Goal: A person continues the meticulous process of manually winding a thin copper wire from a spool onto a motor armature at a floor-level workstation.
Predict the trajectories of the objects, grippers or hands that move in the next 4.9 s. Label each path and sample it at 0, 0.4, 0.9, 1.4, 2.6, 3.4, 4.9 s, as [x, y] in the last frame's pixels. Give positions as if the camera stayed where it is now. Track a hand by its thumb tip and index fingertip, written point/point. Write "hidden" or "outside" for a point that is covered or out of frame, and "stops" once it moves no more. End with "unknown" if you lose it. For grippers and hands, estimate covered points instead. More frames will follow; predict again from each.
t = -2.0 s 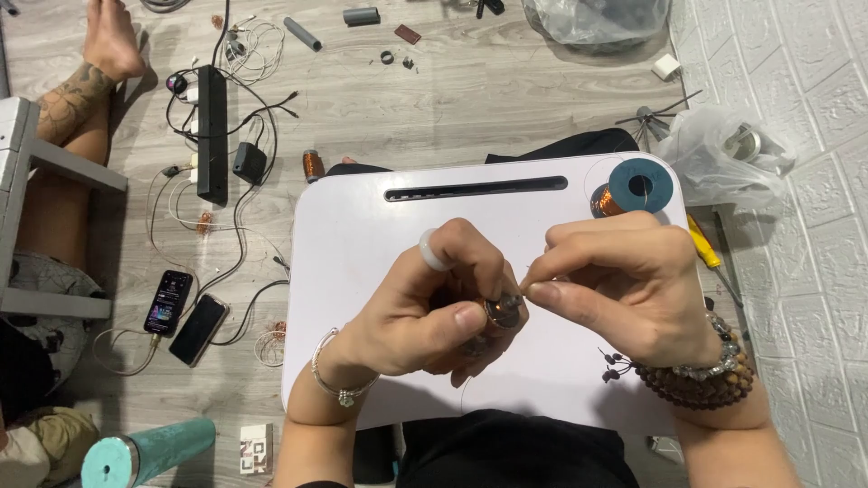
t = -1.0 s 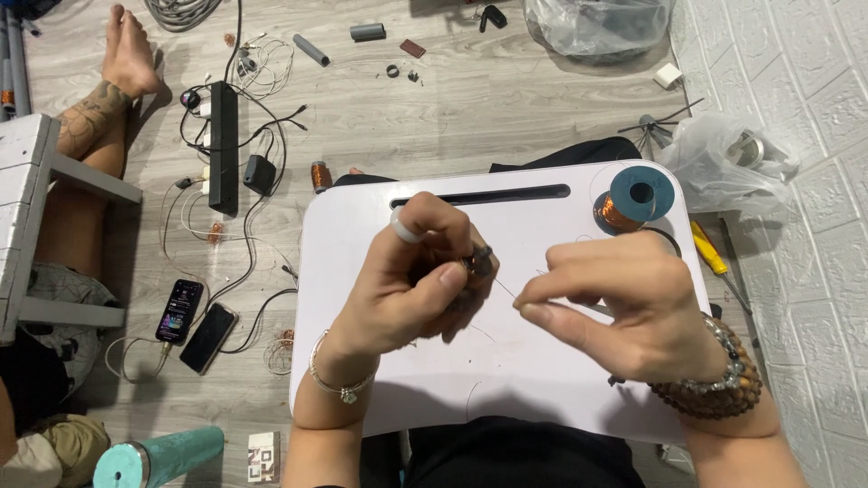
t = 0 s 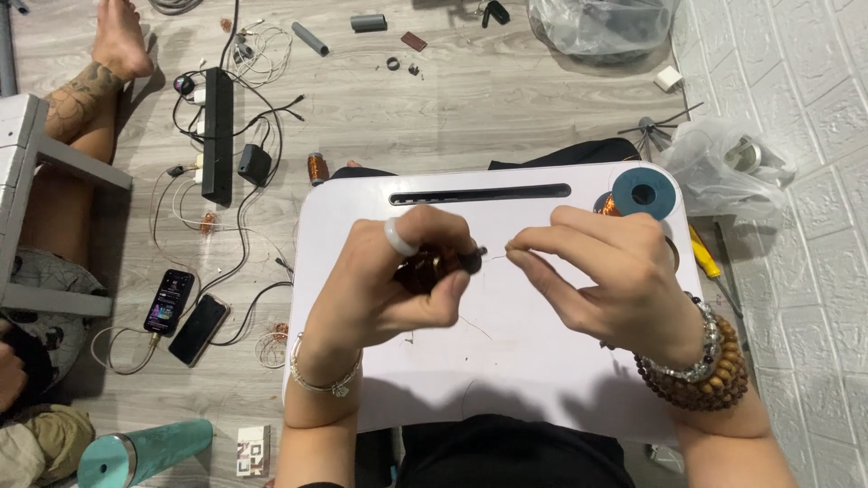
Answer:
copper-wound motor armature: [434, 266] [451, 241] [464, 282] [474, 309] [351, 248] [411, 257] [433, 292]
thin copper wire strand: [496, 256] [509, 266] [515, 243] [535, 246] [455, 216] [479, 221] [496, 235]
left hand: [465, 274]/[464, 247] [471, 244]/[468, 220] [487, 299]/[484, 249] [477, 325]/[506, 299] [365, 259]/[366, 229] [429, 268]/[443, 241] [446, 304]/[465, 276]
right hand: [512, 249]/[517, 246] [524, 296]/[545, 302] [523, 217]/[519, 214] [566, 176]/[550, 179] [537, 185]/[526, 177] [535, 215]/[564, 142] [513, 180]/[507, 199]

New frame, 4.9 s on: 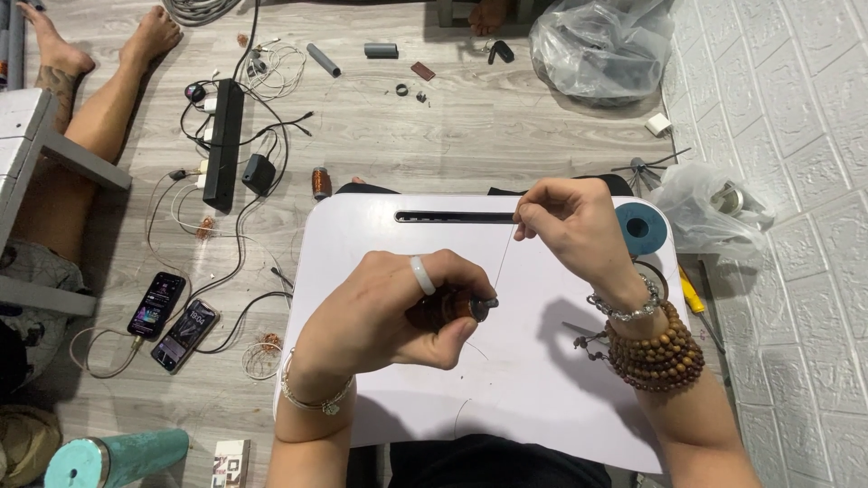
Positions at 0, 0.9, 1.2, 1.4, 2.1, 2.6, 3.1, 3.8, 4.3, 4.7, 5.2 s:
copper-wound motor armature: [450, 306] [460, 289] [453, 301] [436, 292] [439, 285] [455, 277] [468, 290] [458, 303] [462, 300] [465, 305] [465, 313]
thin copper wire strand: [505, 258] [502, 289] [504, 281] [499, 282] [500, 262] [488, 291] [509, 282] [515, 291] [512, 292] [510, 299] [512, 312]
left hand: [461, 319]/[483, 292] [478, 307]/[480, 260] [471, 321]/[475, 266] [456, 308]/[454, 257] [462, 293]/[480, 258] [476, 289]/[491, 253] [481, 291]/[519, 266] [486, 314]/[523, 278] [482, 303]/[524, 268] [483, 314]/[498, 292] [477, 328]/[493, 309]
right hand: [524, 207]/[517, 225] [511, 302]/[513, 292] [518, 270]/[522, 275] [524, 280]/[522, 285] [509, 297]/[505, 219] [494, 308]/[495, 293] [517, 281]/[522, 278] [518, 290]/[528, 284] [518, 285]/[527, 287] [515, 296]/[524, 292] [515, 313]/[521, 312]

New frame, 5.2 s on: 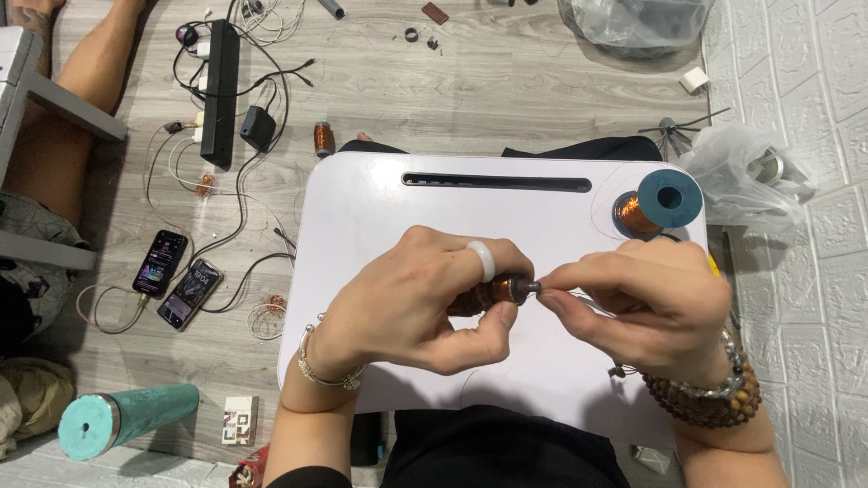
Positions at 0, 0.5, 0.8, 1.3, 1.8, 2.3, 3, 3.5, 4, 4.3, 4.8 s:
copper-wound motor armature: [486, 293] [492, 309] [479, 303] [500, 291] [474, 289] [489, 275] [504, 253] [513, 284] [530, 289] [527, 294] [520, 305]
thin copper wire strand: [537, 291] [530, 298] [525, 299] [521, 276] [515, 263] [524, 255] [543, 250] [556, 282] [558, 301] [553, 310] [558, 311]
left hand: [499, 310]/[518, 289] [502, 330]/[506, 310] [490, 321]/[502, 310] [500, 277]/[512, 300] [494, 298]/[492, 309] [507, 287]/[510, 308] [533, 263]/[557, 236] [510, 286]/[550, 275] [508, 306]/[558, 295] [500, 315]/[556, 298] [496, 329]/[545, 324]
right hand: [541, 292]/[547, 292] [532, 302]/[538, 298] [531, 300]/[530, 298] [521, 269]/[531, 277] [520, 261]/[522, 261] [528, 255]/[533, 253] [551, 255]/[555, 248] [571, 292]/[562, 280] [576, 301]/[569, 297] [568, 308]/[558, 301] [562, 319]/[567, 309]

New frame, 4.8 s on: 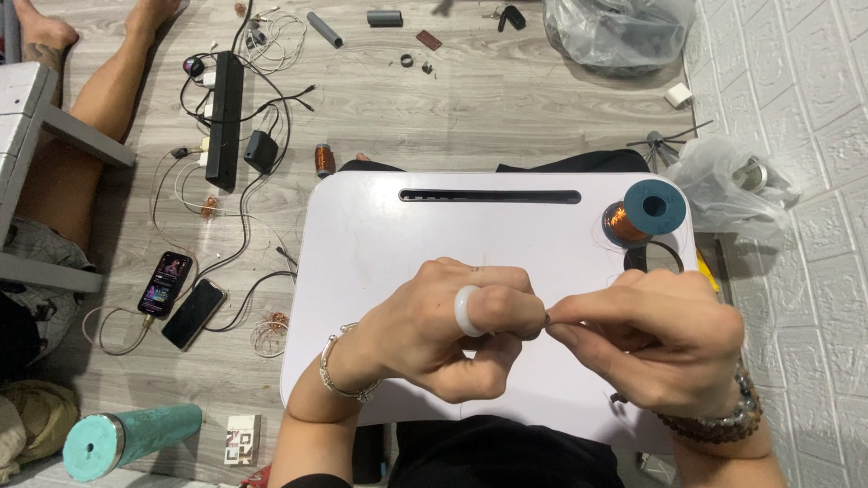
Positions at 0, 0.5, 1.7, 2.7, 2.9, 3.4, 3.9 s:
copper-wound motor armature: [509, 314] [502, 325] [530, 295] [517, 295] [520, 288] [512, 296] [496, 285]
thin copper wire strand: [547, 320] [546, 326] [562, 311] [552, 310] [552, 301] [553, 312] [543, 309]
left hand: [487, 339]/[533, 332] [544, 349]/[529, 306] [560, 324]/[533, 295] [546, 309]/[521, 293] [541, 300]/[523, 283] [528, 296]/[525, 305] [544, 308]/[512, 296]
right hand: [550, 328]/[554, 318] [549, 331]/[556, 327] [574, 312]/[555, 316] [568, 309]/[562, 308] [570, 307]/[566, 303] [577, 311]/[556, 309] [554, 316]/[554, 313]

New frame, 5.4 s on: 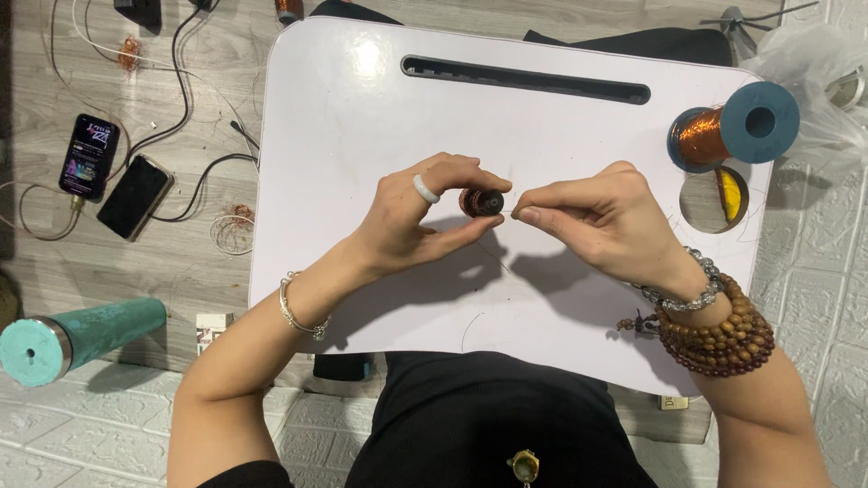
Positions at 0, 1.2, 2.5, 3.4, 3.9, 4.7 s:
thin copper wire strand: [511, 217] [498, 217] [496, 225] [509, 213] [509, 207] [509, 206]
left hand: [502, 213]/[497, 193] [479, 218]/[501, 202] [477, 228]/[497, 221] [509, 226]/[505, 198] [494, 218]/[506, 184] [481, 199]/[512, 185]
right hand: [528, 209]/[505, 207] [515, 217]/[495, 217] [511, 221]/[494, 223] [527, 209]/[509, 212] stops

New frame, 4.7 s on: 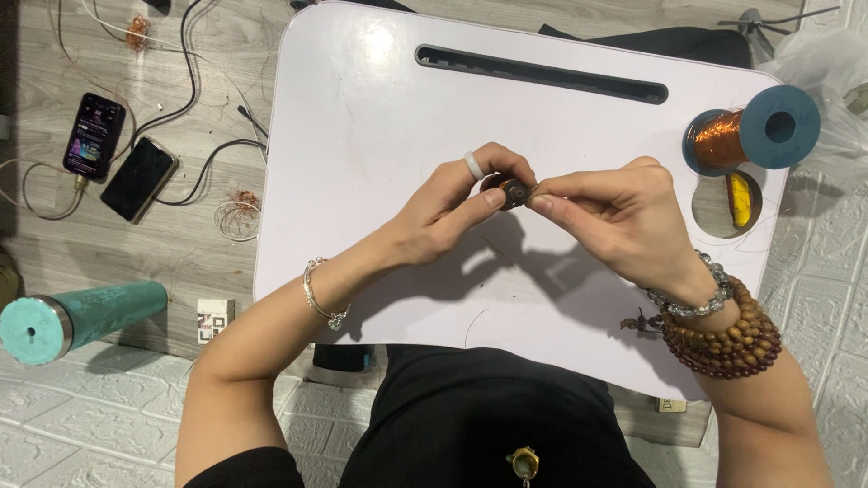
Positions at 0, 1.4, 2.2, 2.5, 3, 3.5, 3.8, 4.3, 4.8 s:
left hand: [501, 194]/[532, 180] [532, 218]/[530, 185] [526, 203]/[541, 178] [525, 199]/[549, 175] [518, 183]/[543, 170] [511, 201]/[544, 185] [512, 199]/[548, 183] [512, 200]/[545, 182] [528, 199]/[553, 164]

